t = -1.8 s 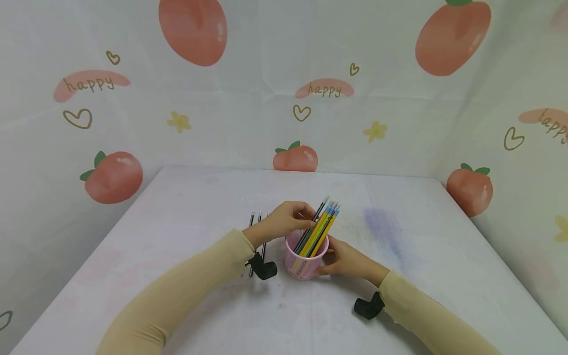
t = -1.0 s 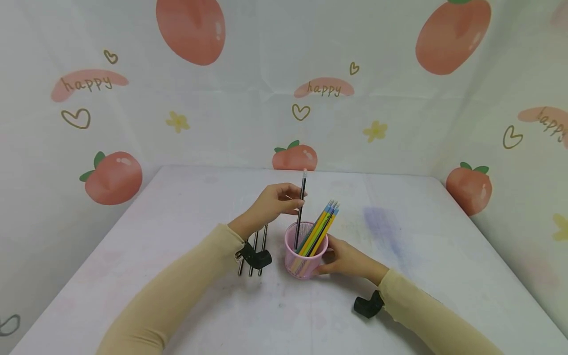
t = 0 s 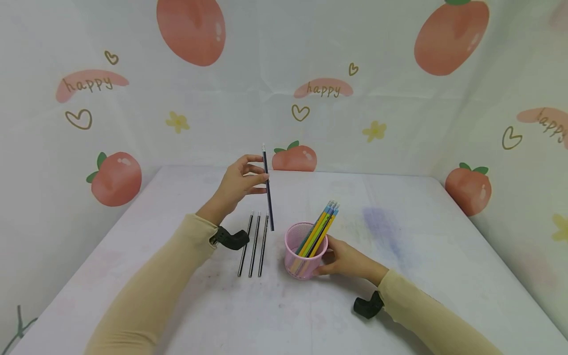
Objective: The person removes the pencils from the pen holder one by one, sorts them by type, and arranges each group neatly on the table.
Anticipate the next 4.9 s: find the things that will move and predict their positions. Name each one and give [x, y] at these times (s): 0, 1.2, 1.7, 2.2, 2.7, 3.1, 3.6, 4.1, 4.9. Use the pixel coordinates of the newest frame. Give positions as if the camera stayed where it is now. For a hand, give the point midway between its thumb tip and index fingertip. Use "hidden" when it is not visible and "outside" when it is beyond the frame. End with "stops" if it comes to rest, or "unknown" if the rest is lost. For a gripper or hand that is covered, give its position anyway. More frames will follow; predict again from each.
dark striped pencil: [268, 187] [242, 220] [241, 236] [239, 242] stops
left hand: [263, 168] [241, 202] [241, 219] [240, 225] stops

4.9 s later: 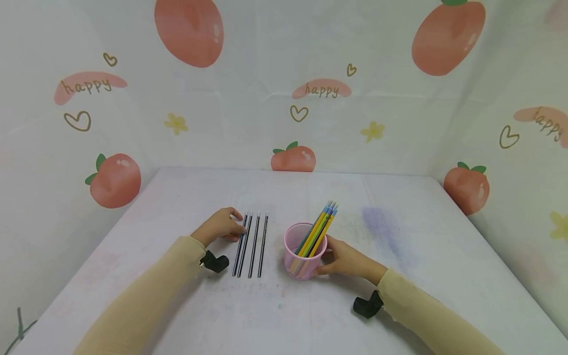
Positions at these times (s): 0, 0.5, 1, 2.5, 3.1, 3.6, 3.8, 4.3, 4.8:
left hand: [240, 227] [242, 214] [259, 195] [321, 235] [316, 226] [318, 229] [320, 233] [322, 240] [323, 243]

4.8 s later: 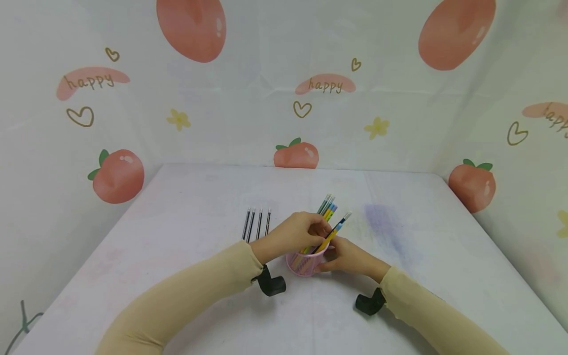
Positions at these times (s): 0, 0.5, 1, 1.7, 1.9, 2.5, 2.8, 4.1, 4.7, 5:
dark navy pencil: [329, 235] [328, 233] [324, 225] [310, 206] [304, 198] [278, 183] [267, 184] [240, 219] [237, 236] [237, 239]
left hand: [326, 240] [325, 239] [322, 229] [310, 201] [303, 190] [274, 163] [263, 162] [239, 202] [237, 219] [236, 222]

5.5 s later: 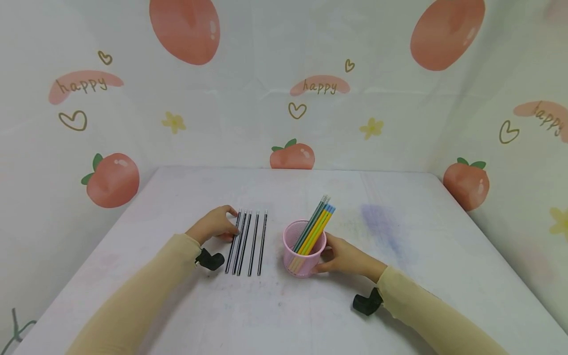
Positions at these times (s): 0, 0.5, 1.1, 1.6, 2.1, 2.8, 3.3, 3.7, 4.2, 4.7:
left hand: [233, 225] [233, 225] [233, 225] [234, 225] [234, 225] [243, 204] [274, 193] [295, 202] [305, 212] [311, 218]

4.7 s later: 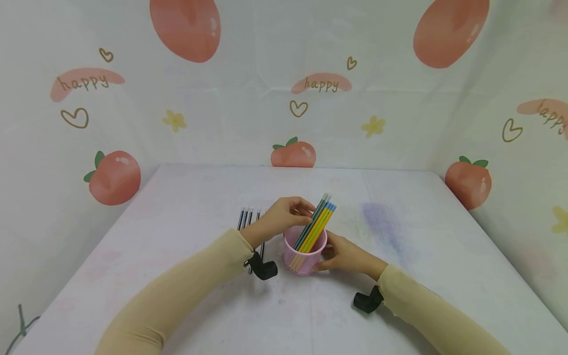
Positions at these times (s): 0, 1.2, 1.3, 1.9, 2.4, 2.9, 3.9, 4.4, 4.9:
green striped pencil: [311, 221] [305, 213] [303, 211] [296, 199] [274, 178] [247, 177] [229, 207] [228, 224] [229, 233]
left hand: [312, 217] [307, 208] [306, 205] [296, 187] [270, 162] [243, 162] [227, 189] [228, 206] [230, 216]

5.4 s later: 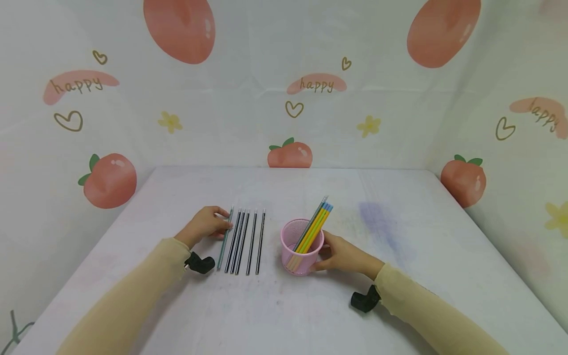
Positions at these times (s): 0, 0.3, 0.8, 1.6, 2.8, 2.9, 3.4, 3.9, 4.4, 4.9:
left hand: [226, 222] [227, 223] [228, 223] [228, 223] [228, 224] [228, 223] [228, 205] [265, 198] [293, 206] [304, 216]

